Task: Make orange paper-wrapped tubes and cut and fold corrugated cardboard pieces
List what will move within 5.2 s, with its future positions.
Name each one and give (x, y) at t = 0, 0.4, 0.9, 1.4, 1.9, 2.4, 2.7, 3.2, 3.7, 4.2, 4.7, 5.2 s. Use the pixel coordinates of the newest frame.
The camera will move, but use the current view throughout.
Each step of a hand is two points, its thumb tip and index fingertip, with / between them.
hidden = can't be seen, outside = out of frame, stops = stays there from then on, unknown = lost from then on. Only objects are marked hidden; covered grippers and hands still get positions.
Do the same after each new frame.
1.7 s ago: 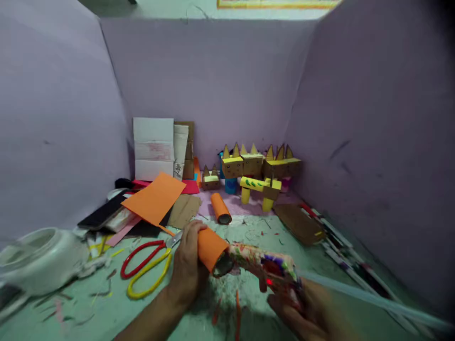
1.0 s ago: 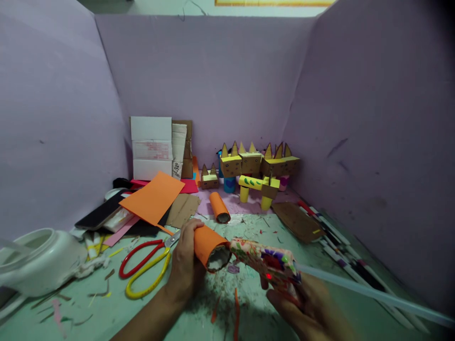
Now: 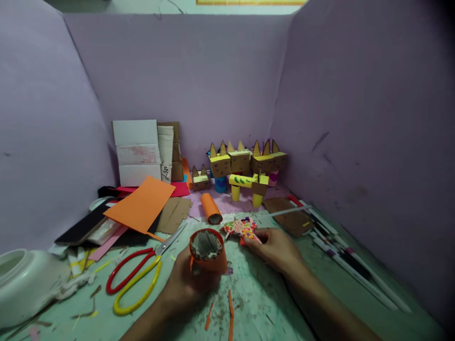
orange paper-wrapped tube: (208, 254) (224, 283) (224, 270) (223, 266) (232, 262) (227, 259) (238, 247) (225, 256) (229, 258) (229, 251) (233, 259) (233, 259)
colorful patterned hot glue gun: (242, 230) (252, 232) stops
left hand: (220, 271)/(217, 250) (222, 333)/(236, 289) (233, 287)/(232, 271) (238, 285)/(237, 267) (237, 289)/(248, 269) (237, 290)/(238, 268) (219, 251)/(233, 256) (236, 273)/(232, 260) (229, 267)/(230, 269) (222, 254)/(232, 262) (241, 271)/(234, 277) (238, 271)/(236, 277)
right hand: (245, 238)/(254, 248) (241, 326)/(209, 244) (225, 291)/(223, 254) (231, 277)/(221, 234) (225, 271)/(220, 239) (235, 262)/(220, 231) (246, 224)/(226, 234) (256, 211)/(229, 222) (239, 223)/(221, 236) (233, 252)/(225, 234) (232, 244)/(230, 237) (235, 248)/(228, 230)

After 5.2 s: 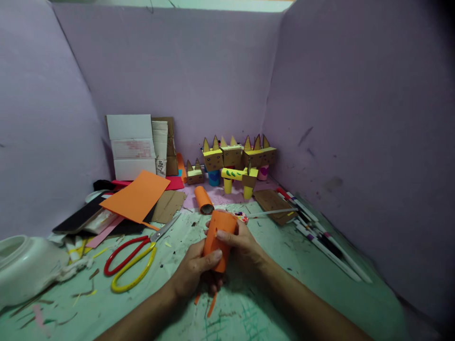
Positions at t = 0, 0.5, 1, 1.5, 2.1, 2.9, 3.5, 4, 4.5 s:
orange paper-wrapped tube: (220, 241) (214, 231) (213, 236) (206, 244) (186, 232) (181, 227) (185, 228) stops
colorful patterned hot glue gun: (242, 218) (242, 218) (242, 218) (242, 218) (234, 223) (241, 214) (232, 225) (232, 229) (231, 230)
left hand: (223, 250)/(223, 257) (223, 247)/(220, 239) (222, 252)/(221, 241) (215, 248)/(211, 234) (196, 232)/(192, 219) (187, 226)/(185, 214) stops
right hand: (220, 229)/(217, 216) (213, 236)/(211, 226) (218, 250)/(219, 208) (215, 252)/(213, 213) (236, 233)/(245, 229) (243, 232)/(240, 232) (237, 244)/(239, 245) (233, 245)/(242, 252) (235, 249)/(235, 249)

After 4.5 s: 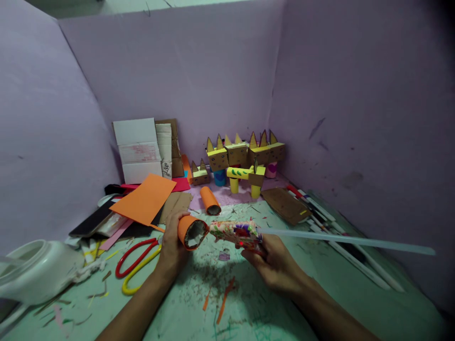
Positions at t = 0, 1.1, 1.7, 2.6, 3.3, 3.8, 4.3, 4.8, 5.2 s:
orange paper-wrapped tube: (192, 232) (205, 235) (218, 240) (220, 248) (218, 246) (206, 235) (207, 239) (220, 248) (223, 243)
colorful patterned hot glue gun: (238, 233) (245, 214) (251, 218) stops
left hand: (196, 230)/(190, 216) (216, 253)/(212, 238) (224, 264)/(228, 237) (220, 275)/(232, 243) (228, 255)/(225, 237) (210, 233)/(212, 228) (196, 222)/(212, 233) (228, 283)/(235, 250) (228, 271)/(232, 247)
right hand: (243, 252)/(242, 253) (247, 222)/(258, 231) (220, 256)/(213, 219) (224, 256)/(209, 222) (222, 231)/(208, 227) (210, 258)/(204, 233) (211, 257)/(210, 239) (216, 265)/(209, 242) (213, 263)/(214, 239)

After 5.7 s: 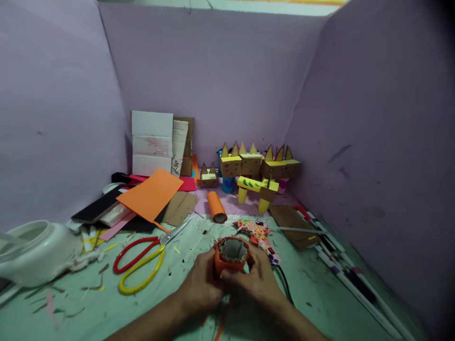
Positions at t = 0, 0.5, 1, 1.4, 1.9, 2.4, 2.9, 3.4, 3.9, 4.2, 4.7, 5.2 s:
orange paper-wrapped tube: (232, 258) (232, 241) (227, 236) (230, 241) (229, 249) (232, 263) (227, 252) (195, 227) (164, 204) (176, 218) (219, 257) hidden
orange paper-wrapped tube: (217, 207) (217, 207) (217, 207) (217, 207) (217, 207) (217, 207) (217, 207) (217, 207) (213, 207) (232, 221) (241, 255) (243, 252)
left hand: (233, 284)/(239, 265) (242, 278)/(240, 258) (236, 280)/(233, 253) (238, 281)/(236, 242) (240, 286)/(250, 268) (238, 303)/(247, 276) (236, 289)/(241, 273) unknown
right hand: (220, 273)/(220, 255) (225, 263)/(224, 229) (226, 273)/(218, 235) (224, 272)/(228, 237) (222, 278)/(219, 250) (216, 310)/(210, 269) (217, 285)/(217, 257) unknown

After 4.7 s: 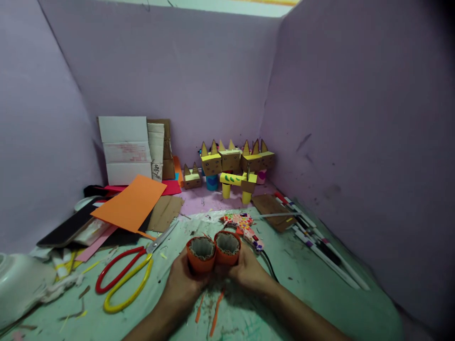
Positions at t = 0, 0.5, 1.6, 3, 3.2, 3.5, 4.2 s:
orange paper-wrapped tube: (201, 255) hidden (173, 220) stops
orange paper-wrapped tube: (227, 249) (229, 246) (221, 231) (215, 251) (216, 254) (215, 256) (214, 251)
scissors with red and yellow handles: (136, 264) (136, 264) (136, 264) (137, 302) (148, 299) (146, 298) (143, 305)
right hand: (213, 272)/(213, 241) (220, 258)/(219, 240) (217, 229)/(209, 230) (212, 276)/(207, 265) (210, 278)/(199, 267) (210, 282)/(196, 270) (211, 275)/(201, 263)

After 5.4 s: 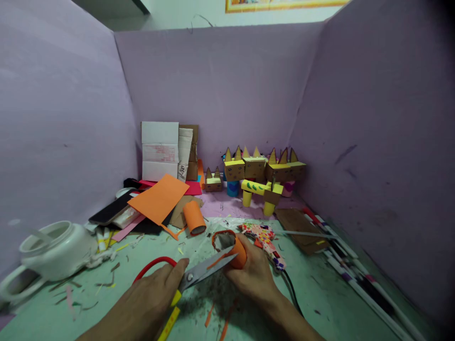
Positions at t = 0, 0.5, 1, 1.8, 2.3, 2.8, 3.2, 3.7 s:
scissors with red and yellow handles: (178, 287) (184, 287) (190, 284) (173, 290) (177, 289) (181, 288) (184, 289) (171, 291)
left hand: (161, 296)/(188, 265) (168, 303)/(194, 264) (176, 309)/(195, 269) (160, 306)/(186, 270) unknown
right hand: (228, 266)/(221, 245) (231, 259)/(230, 233) (236, 258)/(234, 233) unknown

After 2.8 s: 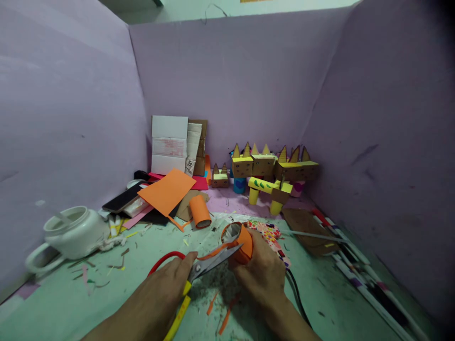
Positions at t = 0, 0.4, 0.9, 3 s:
scissors with red and yellow handles: (186, 276) (188, 278) (176, 277) hidden
left hand: (178, 290)/(197, 258) (170, 294)/(195, 258) (163, 287)/(189, 261) unknown
right hand: (238, 251)/(239, 232) (239, 252)/(241, 232) (225, 276)/(224, 241) (231, 263)/(227, 245)

